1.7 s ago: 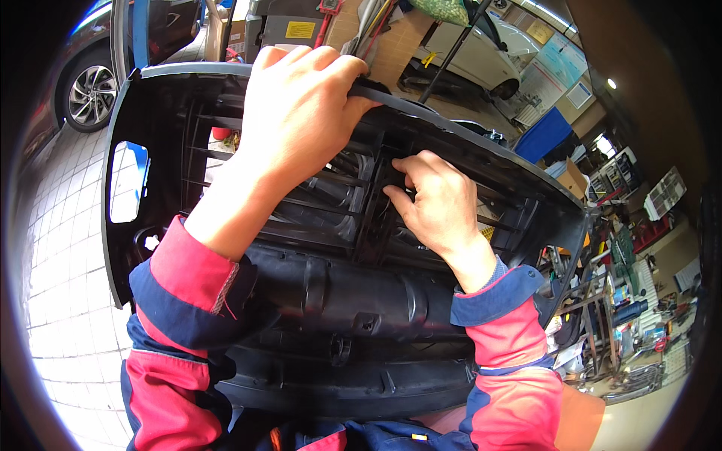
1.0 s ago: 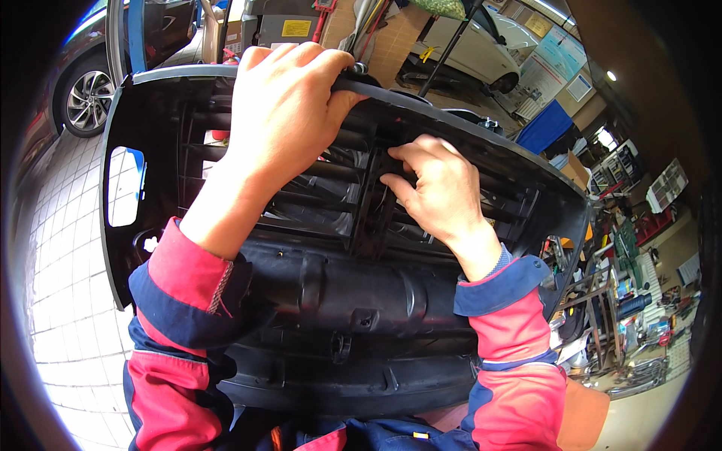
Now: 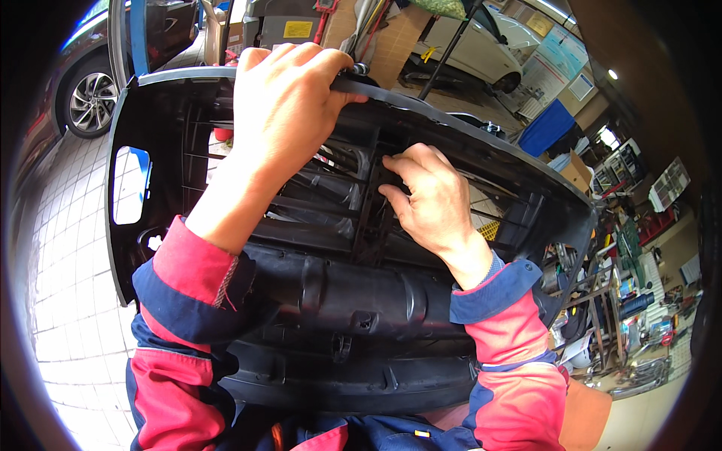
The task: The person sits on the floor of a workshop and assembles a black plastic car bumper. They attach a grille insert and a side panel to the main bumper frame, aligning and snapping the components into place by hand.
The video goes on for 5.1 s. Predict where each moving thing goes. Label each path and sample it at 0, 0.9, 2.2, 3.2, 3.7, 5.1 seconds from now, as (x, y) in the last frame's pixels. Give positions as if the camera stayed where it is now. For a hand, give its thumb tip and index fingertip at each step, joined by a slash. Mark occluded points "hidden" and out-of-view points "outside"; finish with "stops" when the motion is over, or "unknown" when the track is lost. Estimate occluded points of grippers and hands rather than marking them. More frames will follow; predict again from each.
black plastic grille shutter frame: (363, 260) (358, 248) (358, 247) (355, 248) (353, 253) (365, 241)
left hand: (349, 90)/(345, 62) (343, 89)/(333, 62) (334, 91)/(329, 62) (332, 96)/(324, 67) (327, 86)/(323, 61) (327, 63)/(325, 34)
right hand: (388, 188)/(388, 162) (387, 154)/(388, 136) (380, 162)/(383, 139) (375, 164)/(377, 142) (378, 170)/(380, 147) (507, 139)/(526, 138)

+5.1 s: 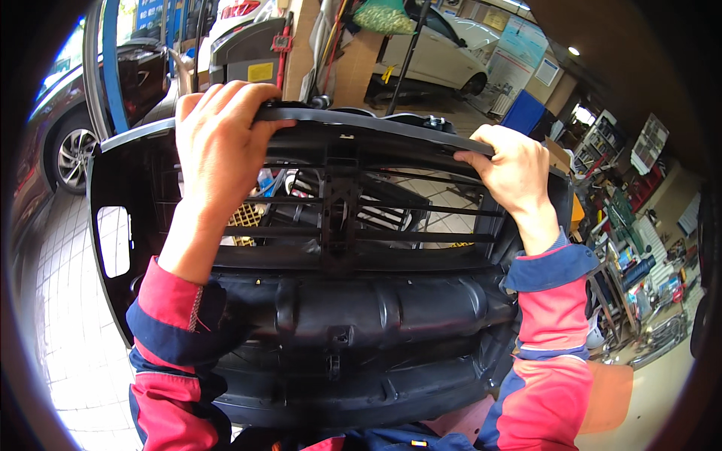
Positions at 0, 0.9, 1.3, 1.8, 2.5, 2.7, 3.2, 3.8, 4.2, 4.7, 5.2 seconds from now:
black plastic grille shutter frame: (337, 268) (360, 229) (361, 230) (366, 232) (368, 230) (365, 231) (359, 233) (358, 233) (357, 234) (357, 237) (365, 242)
left hand: (278, 118)/(271, 93) (356, 217)/(332, 204) (376, 194)/(334, 190) (376, 186)/(337, 189) (375, 186)/(337, 182) (369, 195)/(336, 185) (346, 240)/(329, 227) (345, 234)/(325, 220) (346, 229)/(324, 223) (349, 218)/(323, 219) (358, 198)/(343, 169)
right hand: (458, 150)/(476, 144) (533, 154)/(536, 146) (528, 155)/(534, 151) (534, 163)/(537, 157) (531, 164)/(533, 156) (529, 164)/(530, 154) (516, 153)/(520, 144) (511, 151)/(516, 143) (509, 146)/(514, 140) (515, 151)/(518, 150) (519, 153)/(523, 151)

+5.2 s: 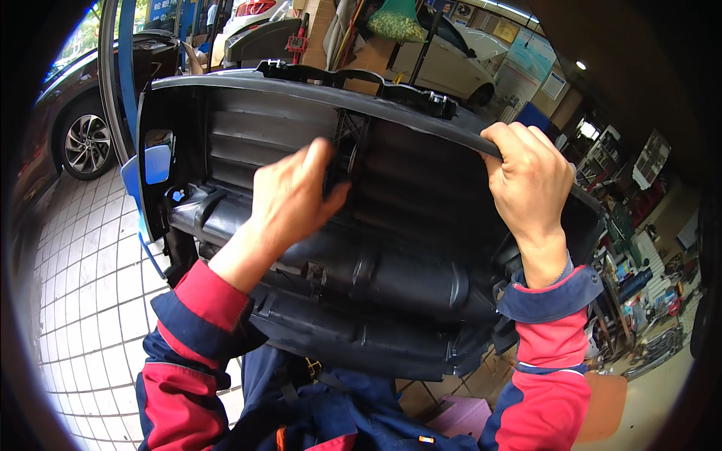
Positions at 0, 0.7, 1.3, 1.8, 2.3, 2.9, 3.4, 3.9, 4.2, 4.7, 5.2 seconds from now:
left hand: (340, 186)/(327, 159) (346, 139)/(351, 117) (339, 138)/(347, 116) (341, 138)/(348, 114) (332, 216)/(316, 201) (338, 211)/(316, 202) (339, 206)/(317, 202) (359, 168)/(347, 117) (359, 164)/(345, 115) (352, 171)/(345, 121) (350, 177)/(341, 130)
right hand: (492, 145)/(493, 142) (492, 146)/(493, 141) (490, 144)/(493, 140) (489, 146)/(489, 142) (484, 141)/(487, 137) (475, 141)/(483, 135) (470, 136)/(478, 130) (478, 141)/(483, 135) (479, 140)/(484, 133) (476, 136)/(480, 129) (478, 141)/(477, 129)

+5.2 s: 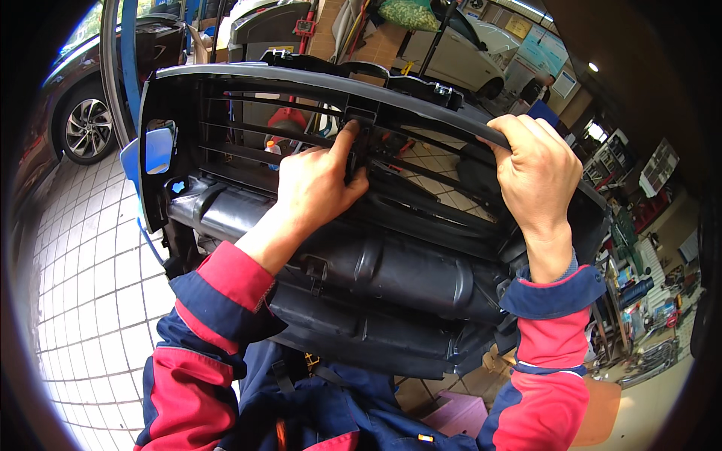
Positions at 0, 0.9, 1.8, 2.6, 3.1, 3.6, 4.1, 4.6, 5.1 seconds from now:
left hand: (358, 169)/(351, 119) (317, 215)/(306, 197) (334, 213)/(327, 198) (335, 211)/(336, 198) stops

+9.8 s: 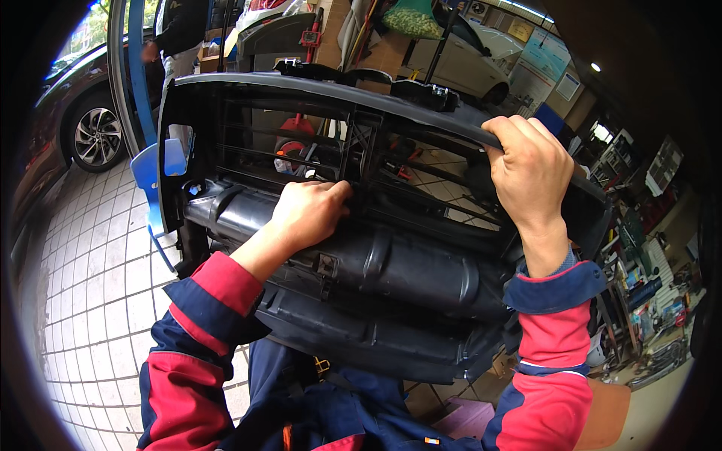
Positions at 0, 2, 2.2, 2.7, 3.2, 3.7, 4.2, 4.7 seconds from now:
black plastic grille shutter frame: (351, 215) (350, 212) (363, 202) (379, 208) (370, 212) (373, 209) (373, 209) (365, 206)
left hand: (344, 211)/(342, 197) (309, 274)/(310, 251) (315, 274)/(319, 244) (328, 278)/(329, 254) (353, 202)/(345, 197) (380, 164)/(381, 159) (381, 161)/(381, 159) (274, 310)/(274, 323)
right hand: (494, 141)/(492, 132) (532, 158)/(519, 135) (554, 156)/(546, 137) (554, 169)/(548, 153) (530, 157)/(522, 140) (525, 160)/(520, 143) (527, 161)/(518, 142) (537, 140)/(526, 124)

